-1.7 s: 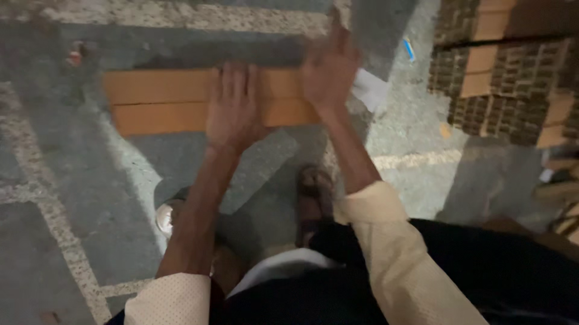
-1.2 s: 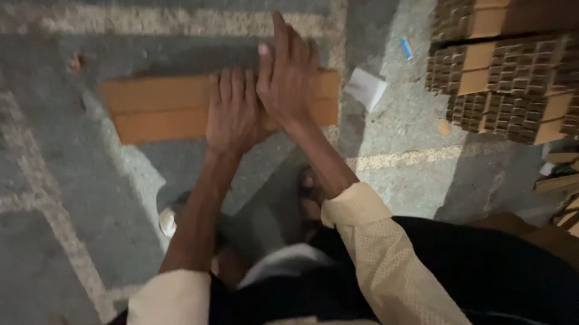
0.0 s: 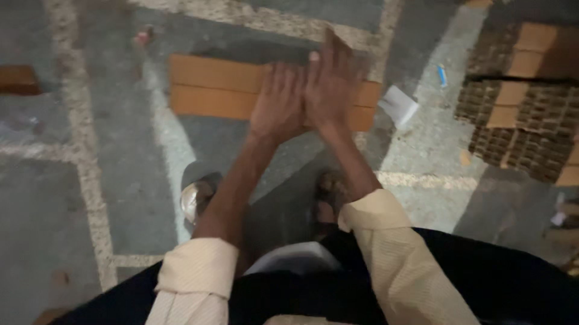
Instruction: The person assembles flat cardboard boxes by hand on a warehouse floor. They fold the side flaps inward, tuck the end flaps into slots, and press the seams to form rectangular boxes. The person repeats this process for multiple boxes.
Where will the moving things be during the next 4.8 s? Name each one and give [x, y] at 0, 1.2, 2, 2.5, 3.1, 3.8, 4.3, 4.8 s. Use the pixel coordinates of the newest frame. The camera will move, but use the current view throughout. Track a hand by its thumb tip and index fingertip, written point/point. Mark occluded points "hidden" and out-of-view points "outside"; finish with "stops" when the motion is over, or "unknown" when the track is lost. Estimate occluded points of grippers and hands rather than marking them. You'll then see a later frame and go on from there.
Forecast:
left hand: [317, 123]/[299, 68] [229, 82]/[217, 44] [256, 109]/[232, 59] [256, 114]/[233, 56] [255, 112]/[236, 58] [252, 112]/[227, 55] [234, 93]/[225, 56] [218, 104]/[207, 50]
right hand: [311, 59]/[323, 32] [299, 77]/[306, 65] [360, 65]/[369, 50] [271, 56]/[291, 23] [267, 77]/[278, 47] [327, 123]/[344, 73] [331, 120]/[345, 66] [345, 121]/[357, 66]

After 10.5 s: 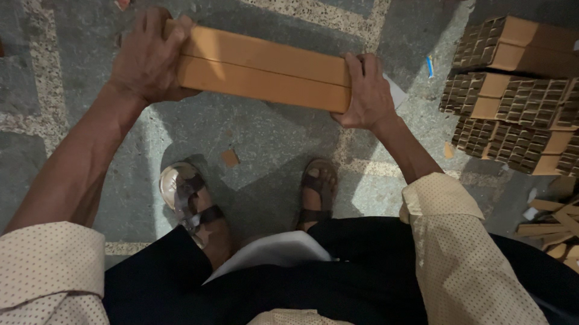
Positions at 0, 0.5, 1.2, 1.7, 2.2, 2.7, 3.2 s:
long brown cardboard box: [261, 69] [262, 69] [264, 68] [271, 70] [264, 58] [266, 62] [250, 58]
left hand: [201, 86]/[186, 22] [204, 85]/[188, 21] [197, 81]/[190, 19] [202, 87]/[193, 23] [198, 74]/[191, 10] [203, 76]/[195, 9] [297, 100]/[306, 50]
right hand: [333, 107]/[347, 55] [336, 108]/[347, 55] [273, 108]/[313, 34] [211, 104]/[214, 24] [377, 91]/[418, 58] [327, 49]/[338, 34] [318, 45]/[324, 29]

